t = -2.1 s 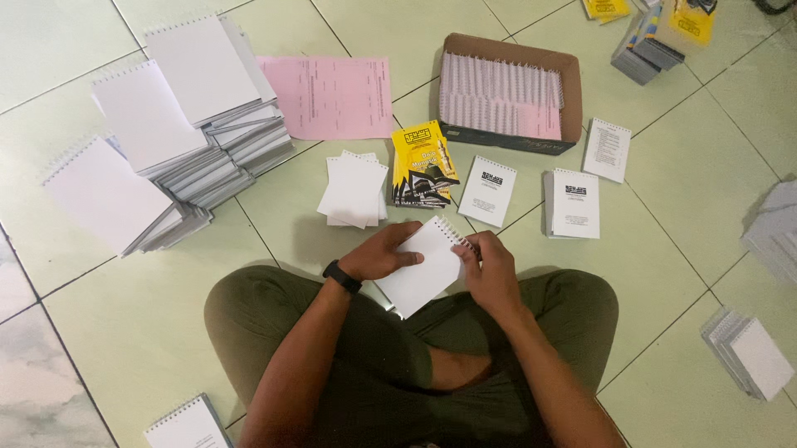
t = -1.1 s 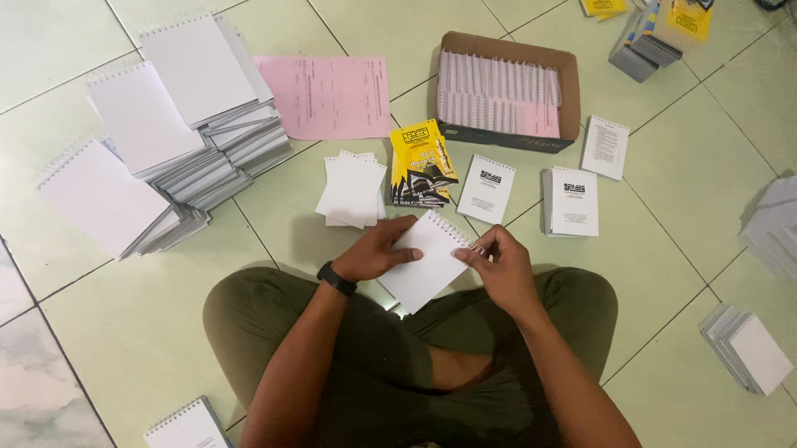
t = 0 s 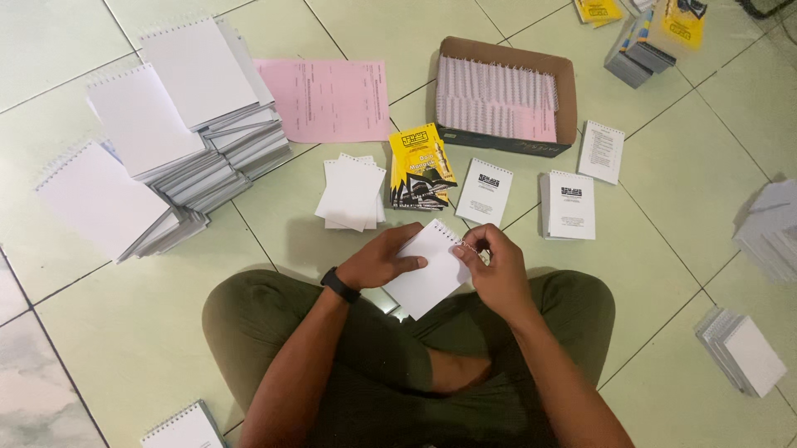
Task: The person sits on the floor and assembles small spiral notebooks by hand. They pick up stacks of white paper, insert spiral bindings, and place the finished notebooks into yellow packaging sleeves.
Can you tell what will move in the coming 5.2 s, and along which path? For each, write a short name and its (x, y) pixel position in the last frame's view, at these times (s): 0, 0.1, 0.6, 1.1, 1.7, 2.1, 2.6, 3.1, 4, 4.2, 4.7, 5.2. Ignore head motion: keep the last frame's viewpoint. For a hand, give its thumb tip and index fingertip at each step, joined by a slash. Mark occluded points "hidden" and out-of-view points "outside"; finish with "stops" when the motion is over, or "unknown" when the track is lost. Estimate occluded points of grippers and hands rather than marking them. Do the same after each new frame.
white spiral notebook: (427, 269) (427, 267) (429, 271) (430, 268) (431, 271) (431, 269) (429, 268) (428, 266) (422, 264) (433, 233) (424, 236) (376, 218)
left hand: (432, 257)/(434, 249) (436, 257)/(436, 242) (430, 262)/(441, 241) (430, 257)/(441, 242) (426, 262)/(440, 243) (423, 260)/(437, 241) (429, 258)/(434, 249) (425, 254)/(426, 248) (420, 258)/(418, 247) (424, 245)/(420, 231) (405, 242)/(404, 233) (357, 236)/(341, 219)
right hand: (458, 246)/(466, 246) (455, 247)/(467, 239) (453, 238)/(450, 232) (456, 237)/(457, 228) (449, 238)/(449, 233) (448, 246)/(454, 243) (450, 253)/(466, 254) (456, 254)/(455, 246) (444, 243)/(451, 236) (437, 248)/(462, 206) (432, 251)/(434, 235) (422, 253)/(430, 234)

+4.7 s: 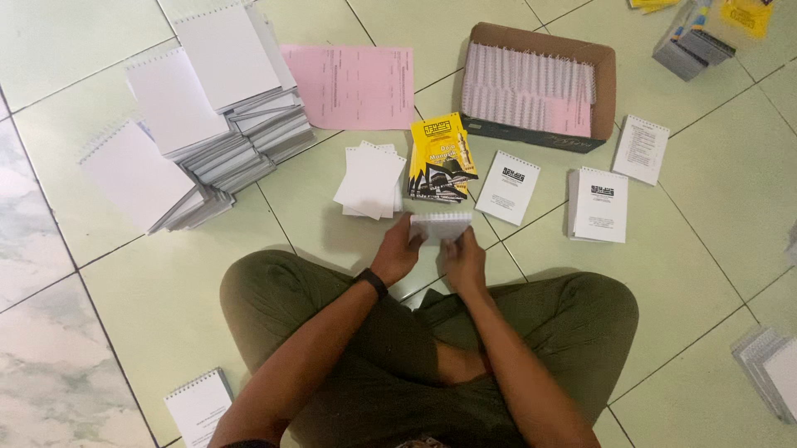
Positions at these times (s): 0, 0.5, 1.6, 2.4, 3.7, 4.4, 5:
white spiral notebook: (440, 228) (389, 207) (139, 182) stops
stack of pages with printed title: (508, 188) (508, 188) (508, 188) (513, 196) (413, 180) (369, 171) (291, 144)
yellow printed cover: (442, 152) (442, 152) (442, 152) (442, 152) (442, 152) (438, 139) (331, 140)
blank white punched sheet: (371, 179) (371, 179) (371, 179) (371, 179) (371, 179) (363, 192) (358, 201)
left hand: (420, 232)/(420, 224) (368, 223)/(353, 206) (115, 187)/(87, 168) (387, 245)/(392, 225) (406, 192)/(376, 174) (364, 171)/(356, 158) (305, 143)/(289, 128)
right hand: (447, 243)/(450, 227) (436, 245)/(446, 226) (490, 228)/(483, 220) (503, 208)/(530, 203) (461, 201)/(476, 187) (449, 164)/(448, 170) (362, 223)/(362, 199)

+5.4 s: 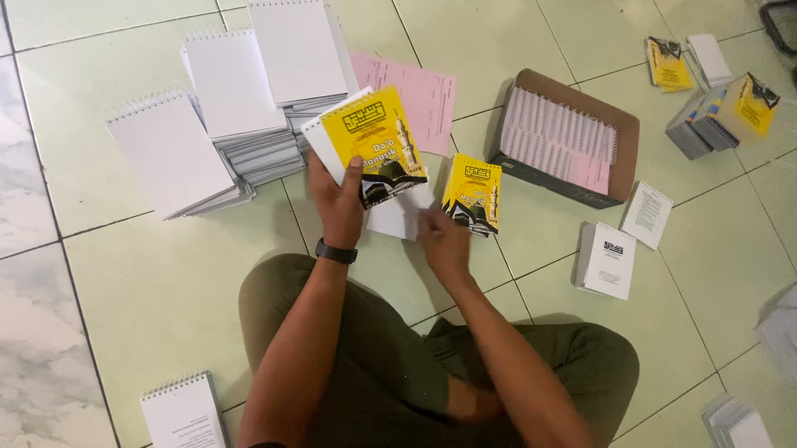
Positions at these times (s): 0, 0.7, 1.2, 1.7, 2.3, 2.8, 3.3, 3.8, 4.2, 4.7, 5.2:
stack of pages with printed title: (340, 142) (427, 215) (471, 254) (469, 260) (450, 192) (455, 193) (452, 192) (445, 196) (450, 198) stops
blank white punched sheet: (401, 212) (423, 212) hidden hidden (431, 198) (436, 202) (435, 199) (429, 199) (432, 201) stops
white spiral binding coil: hidden hidden hidden hidden hidden hidden (637, 178) (591, 237) (611, 240) (610, 234) (536, 233)
white spiral binding coil: hidden hidden hidden hidden hidden hidden (576, 195) (533, 224) stops
white spiral binding coil: hidden hidden hidden hidden hidden hidden (617, 180) (584, 233) (603, 231) (580, 221) (561, 213)
left hand: (357, 154)/(339, 137) (427, 200)/(416, 183) (458, 252)/(449, 229) (454, 258)/(444, 235) (439, 202)/(433, 187) (445, 201)/(436, 188) (444, 199)/(434, 182) (438, 202)/(430, 188) (445, 201)/(436, 189) (450, 202)/(441, 190) (451, 204)/(442, 191)
right hand: (418, 223)/(419, 218) (456, 259)/(436, 241) (477, 273)/(486, 251) (464, 276)/(471, 271) (594, 170)/(604, 165) (566, 169)/(579, 163) (620, 186)/(630, 176) (580, 240)/(591, 231) (604, 237)/(612, 226) (614, 223)/(624, 216) (542, 240)/(540, 234)

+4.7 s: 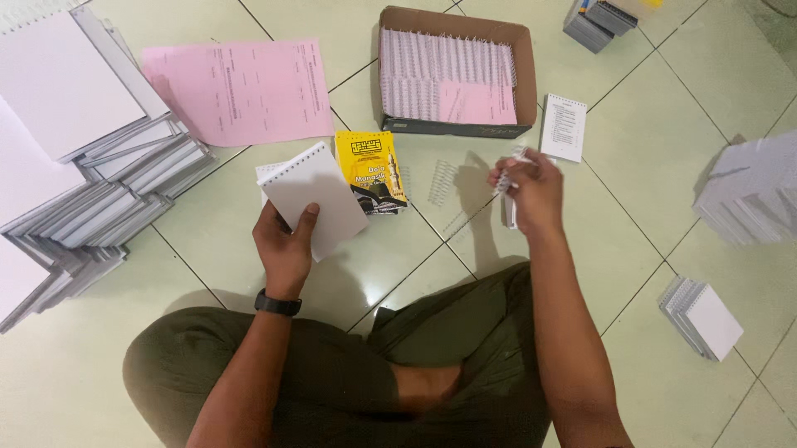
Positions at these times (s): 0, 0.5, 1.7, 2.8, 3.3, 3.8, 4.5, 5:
stack of pages with printed title: (313, 200) (317, 202) (368, 275) (369, 285) (371, 301) stops
blank white punched sheet: (313, 200) (317, 202) (368, 275) (369, 285) (371, 301) stops
white spiral binding coil: (508, 174) (442, 192) (403, 238) (405, 247) (408, 264) (407, 266) (399, 248) (396, 242)
white spiral binding coil: (478, 168) (462, 162) stops
left hand: (315, 205)/(302, 194) (317, 207)/(305, 194) (371, 267)/(377, 250) (371, 284)/(384, 253) (374, 292)/(391, 252) (374, 288)/(388, 249) stops
right hand: (506, 163)/(519, 150) (451, 198)/(447, 191) (420, 255)/(410, 227) (417, 268)/(410, 243) (406, 276)/(401, 242) (386, 250)/(386, 248) (388, 239)/(392, 238) (385, 241)/(391, 245)

